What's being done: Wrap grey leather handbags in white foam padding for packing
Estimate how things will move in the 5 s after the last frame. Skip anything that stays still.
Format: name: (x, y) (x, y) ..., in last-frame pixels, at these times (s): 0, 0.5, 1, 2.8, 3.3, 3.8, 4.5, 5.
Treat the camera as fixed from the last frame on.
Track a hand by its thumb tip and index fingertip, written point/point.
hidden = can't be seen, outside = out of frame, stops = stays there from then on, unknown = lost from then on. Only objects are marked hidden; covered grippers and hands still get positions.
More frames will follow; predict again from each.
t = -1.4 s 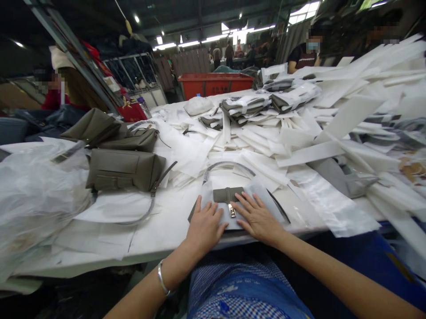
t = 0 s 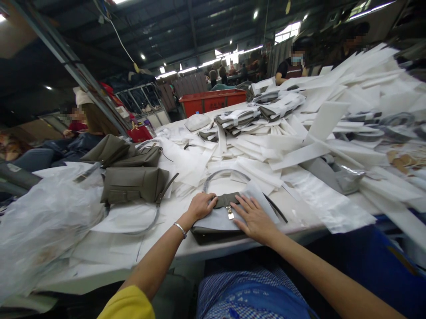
white rectangular foam pad: hidden hidden hidden outside (219, 210) (229, 213) stops
left hand: (216, 198)/(215, 196) (222, 239)/(226, 214) (232, 236)/(229, 213) (227, 232)/(234, 219) (231, 236)/(234, 220) (230, 237)/(233, 223) (238, 232)/(239, 214) unknown
right hand: (234, 219)/(231, 203) (237, 223)/(230, 204) (246, 233)/(234, 211) outside (239, 218)/(225, 207) (245, 221)/(228, 214) (251, 223)/(243, 220) outside

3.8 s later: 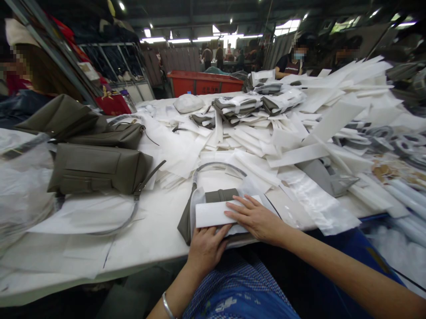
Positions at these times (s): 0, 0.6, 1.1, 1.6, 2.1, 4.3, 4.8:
grey leather handbag with foam sheet: (221, 209) (226, 210) (226, 208) (226, 206) (226, 208) (235, 205) (232, 206)
white rectangular foam pad: (226, 213) (227, 213) (227, 212) (228, 210) (229, 207) (234, 208) hidden
white foam tube: hidden hidden outside outside (259, 254) hidden hidden
left hand: (225, 239)/(230, 223) (235, 234)/(240, 215) unknown
right hand: (244, 222)/(226, 214) (251, 224)/(241, 221) outside outside (269, 258)/(255, 248) (332, 224)/(330, 209) unknown

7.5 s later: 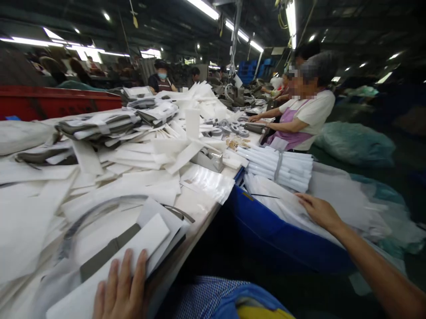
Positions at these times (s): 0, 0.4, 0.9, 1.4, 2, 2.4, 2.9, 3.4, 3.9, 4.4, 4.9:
grey leather handbag with foam sheet: (116, 259) (111, 282) (116, 283) (111, 283) (112, 282) (108, 284) (94, 290) (95, 289) (96, 288) (106, 281) (114, 280)
white rectangular foam pad: (116, 268) (116, 275) (116, 284) (116, 278) (116, 277) (107, 280) (82, 291) (84, 287) (83, 288) (103, 279) (119, 280)
translucent wrapping strip: hidden hidden hidden (197, 187) (194, 191) (201, 237) (181, 216) (192, 215) (186, 259) (185, 265) (183, 271)
left hand: (144, 280)/(143, 255) (136, 284)/(143, 256) (138, 290)/(145, 263) (138, 285)/(144, 257) (136, 287)/(142, 258) (135, 285)/(130, 261) (129, 284)/(103, 272) (129, 283)/(106, 271) (129, 284)/(102, 273) (133, 285)/(126, 263) (143, 281)/(148, 254)
right hand: (299, 201)/(294, 199) (214, 205)/(204, 200) (155, 202)/(143, 197) (207, 195)/(203, 190) (206, 196)/(206, 200) (192, 216)/(188, 205) (182, 218)/(181, 201) (186, 198)/(184, 200) (164, 244)/(161, 246) unknown

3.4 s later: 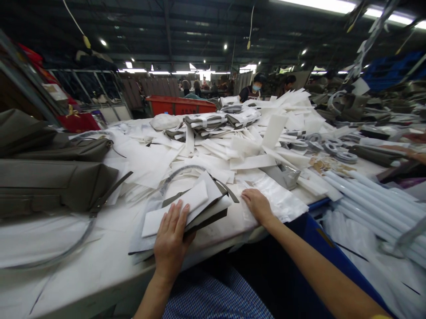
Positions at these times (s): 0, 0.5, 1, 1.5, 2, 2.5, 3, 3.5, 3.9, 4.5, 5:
grey leather handbag with foam sheet: (180, 213) (180, 212) (183, 214) (185, 217) stops
white rectangular foam pad: (176, 207) (176, 207) (182, 211) (187, 220) stops
translucent wrapping strip: (244, 213) (228, 245) (227, 246) (226, 248) (226, 248) (203, 190) (202, 184) (202, 187) (224, 227) (227, 236) (220, 213)
left hand: (192, 225)/(188, 206) (192, 225)/(186, 205) (193, 229)/(196, 211) (198, 232)/(207, 216) (213, 234)/(210, 216) (214, 233)/(213, 215) (214, 231)/(213, 214) (214, 231)/(214, 214) (213, 232)/(212, 215) (213, 231)/(216, 215) (216, 234)/(216, 214)
right hand: (243, 195)/(241, 196) (216, 220)/(213, 219) unknown

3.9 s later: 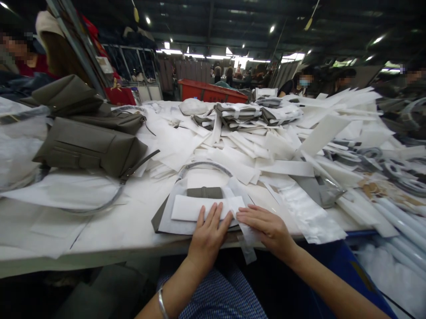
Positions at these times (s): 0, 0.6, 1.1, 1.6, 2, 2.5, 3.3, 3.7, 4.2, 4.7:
translucent wrapping strip: (245, 229) (246, 239) (241, 213) (243, 212) (235, 203) (240, 204) (242, 255) (246, 252) (248, 246) (238, 210)
left hand: (229, 229)/(232, 212) (230, 228)/(236, 213) (233, 232)/(236, 212) (239, 226)/(239, 213) (238, 225)/(241, 212) (237, 225)/(241, 212) (235, 223)/(240, 211) (233, 224)/(240, 211) (232, 225)/(240, 213) (230, 224)/(234, 216)
right hand: (252, 222)/(236, 217) (257, 260)/(247, 237) (245, 223)/(237, 211) (245, 223)/(238, 212) (224, 196)/(224, 194) (265, 228)/(256, 219) (254, 264)/(240, 261) (258, 258)/(244, 257) (259, 249)/(245, 248) (240, 206)/(236, 207)

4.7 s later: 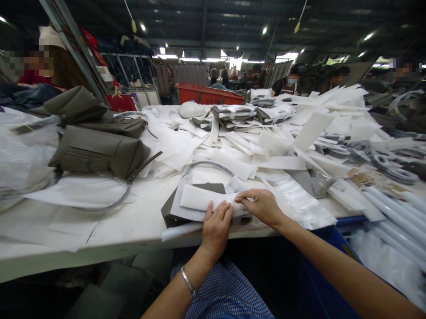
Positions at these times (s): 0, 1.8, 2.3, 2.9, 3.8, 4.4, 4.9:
right hand: (239, 198)/(235, 200) (334, 161)/(334, 164) (336, 194)/(337, 197) (342, 195)/(342, 200) (239, 204)/(245, 202) (231, 201)/(232, 198) (228, 196)/(229, 187)

